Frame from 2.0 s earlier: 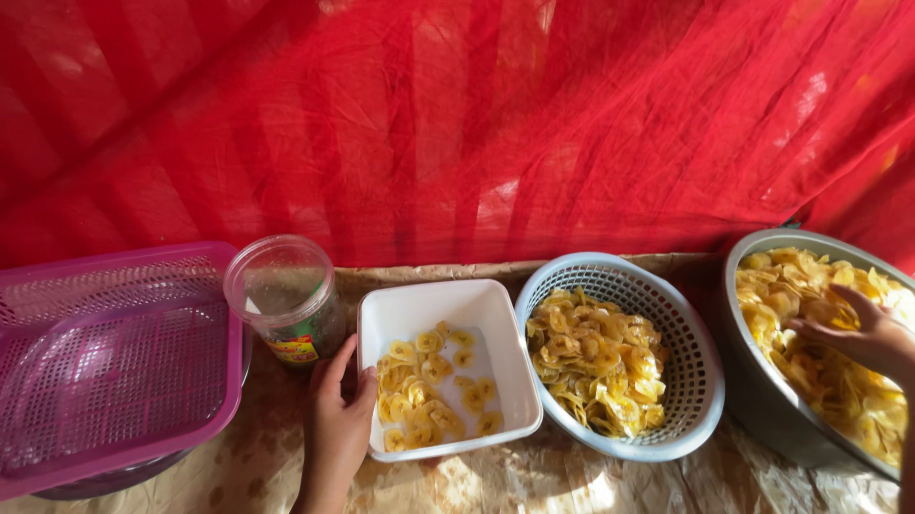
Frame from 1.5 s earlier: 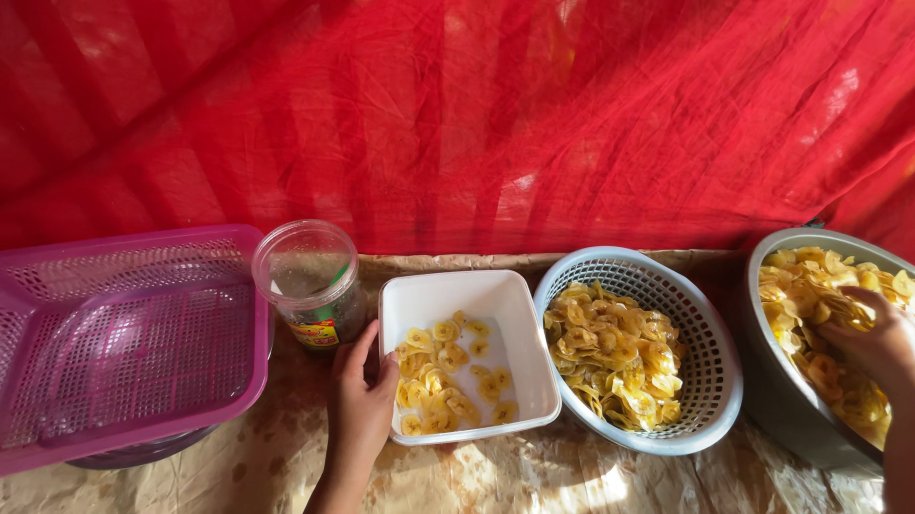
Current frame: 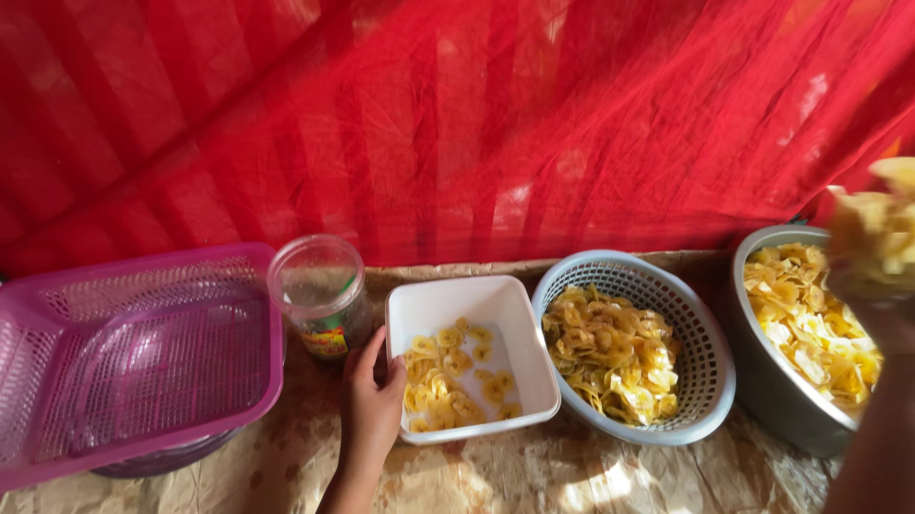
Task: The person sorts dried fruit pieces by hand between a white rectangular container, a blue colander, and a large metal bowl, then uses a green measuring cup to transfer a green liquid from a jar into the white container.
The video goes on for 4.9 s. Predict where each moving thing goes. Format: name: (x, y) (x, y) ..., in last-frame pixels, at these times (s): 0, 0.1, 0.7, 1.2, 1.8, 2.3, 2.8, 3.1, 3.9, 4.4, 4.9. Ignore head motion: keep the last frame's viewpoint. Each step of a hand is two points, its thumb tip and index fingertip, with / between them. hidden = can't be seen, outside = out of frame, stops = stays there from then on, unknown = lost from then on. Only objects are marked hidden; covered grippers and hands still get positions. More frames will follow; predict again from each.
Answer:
clear plastic jar with yellow label: (322, 297) (322, 297) (322, 297) (322, 297) (322, 297) (322, 297) (322, 297) (322, 297) (322, 297) (347, 295) (385, 268)
green measuring scoop: (337, 308) (337, 308) (337, 308) (337, 308) (337, 308) (337, 308) (337, 308) (337, 308) (353, 304) (363, 301) (391, 291)
handful of yellow banana chips: (875, 228) (814, 217) hidden hidden hidden hidden hidden hidden hidden hidden hidden
handful of yellow banana chips: hidden hidden hidden hidden hidden hidden (886, 304) (599, 268) hidden hidden hidden
left hand: (401, 358)/(385, 329) (399, 360)/(383, 333) (399, 361)/(384, 333) (399, 367)/(382, 337) (400, 364)/(384, 335) (399, 351)/(383, 322) (400, 322)/(380, 294) (402, 328)/(381, 283) (385, 294)/(370, 287) (316, 262)/(316, 260) (363, 258)/(366, 237)
right hand: outside/(894, 189) (849, 235)/(800, 187) (552, 305)/(540, 278) (814, 339)/(883, 321) (790, 371)/(827, 325) (812, 358)/(826, 331) (887, 271)/(885, 255) (598, 275)/(606, 262) (483, 281)/(483, 273) (369, 288)/(357, 268) (410, 280)/(409, 282)

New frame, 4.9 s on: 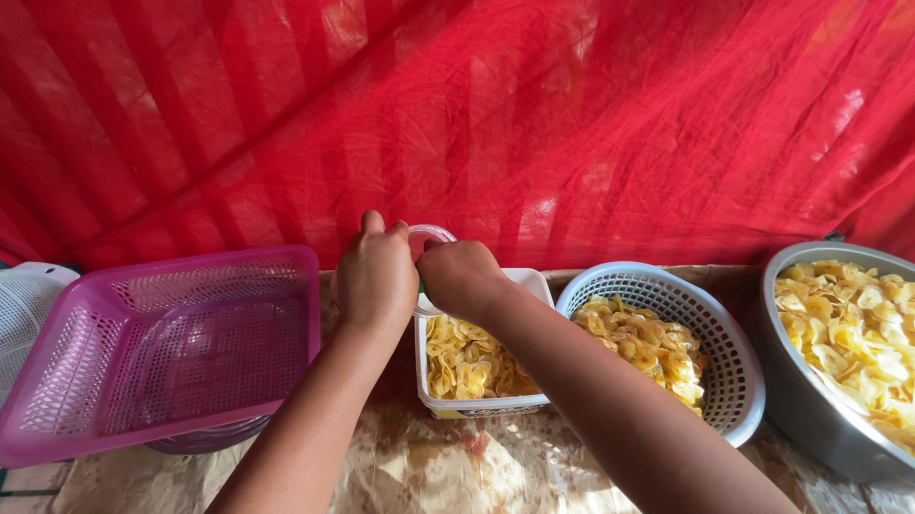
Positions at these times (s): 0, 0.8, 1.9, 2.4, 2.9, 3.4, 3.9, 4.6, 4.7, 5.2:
clear plastic jar with yellow label: (417, 264) (409, 284) (410, 287) (385, 285) (415, 287) stops
green measuring scoop: (422, 286) (450, 275) (481, 276) (476, 278) (471, 280) (523, 303) (449, 286) (451, 285) (477, 283) (513, 311)
left hand: (398, 253)/(402, 235) (383, 259)/(388, 242) (392, 260)/(397, 249) (406, 263)/(407, 249) (392, 259)/(399, 250) (385, 262)/(391, 251) (412, 260)/(410, 258) (390, 260)/(394, 248) (379, 260)/(386, 245) (379, 257)/(384, 244)
right hand: (440, 277)/(439, 280) (503, 271)/(490, 276) (538, 288)/(531, 276) (425, 293)/(423, 285) (536, 281)/(524, 285) (565, 334)/(557, 313) (462, 279)/(460, 272) (508, 285)/(500, 291) (548, 286)/(535, 289) (559, 339)/(550, 323)

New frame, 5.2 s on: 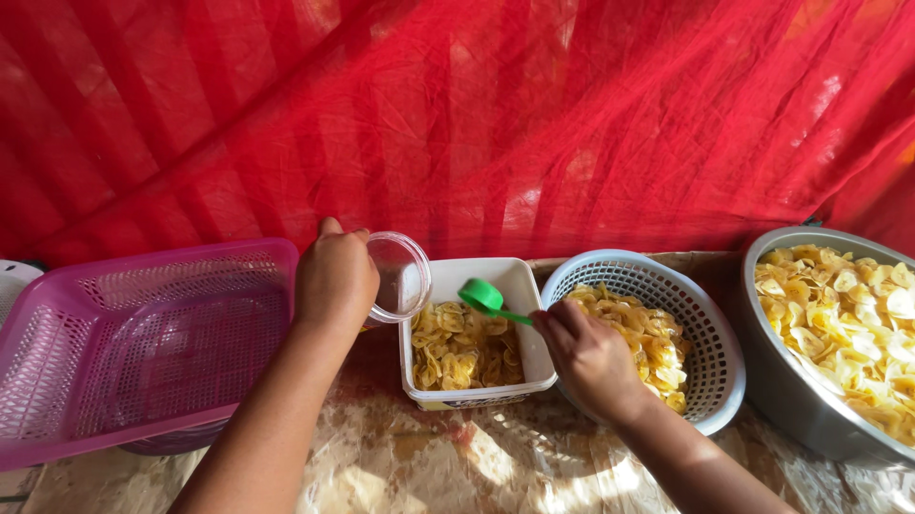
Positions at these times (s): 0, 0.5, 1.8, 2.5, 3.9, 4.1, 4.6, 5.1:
white square plastic container: (476, 333) (476, 333) (476, 333) (476, 333) (468, 364) (468, 372) (468, 349) (467, 330)
clear plastic jar with yellow label: (387, 280) (381, 286) (343, 295) (335, 316) stops
green measuring scoop: (493, 303) (399, 286) (485, 286) (336, 320) (336, 320) (336, 320) (336, 320) hidden
left hand: (358, 250)/(364, 237) (373, 255)/(378, 243) (304, 262)/(308, 261) (289, 265)/(286, 256) (398, 371)/(398, 359) (399, 366)/(398, 359) (396, 365)/(398, 348) (393, 358)/(387, 337)
right hand: (542, 330)/(533, 315) (424, 283)/(424, 279) (532, 309)/(530, 297) (403, 275)/(412, 255) (538, 359)/(539, 332) (533, 361)/(536, 336) (541, 346)/(541, 319) (547, 337)/(550, 305)

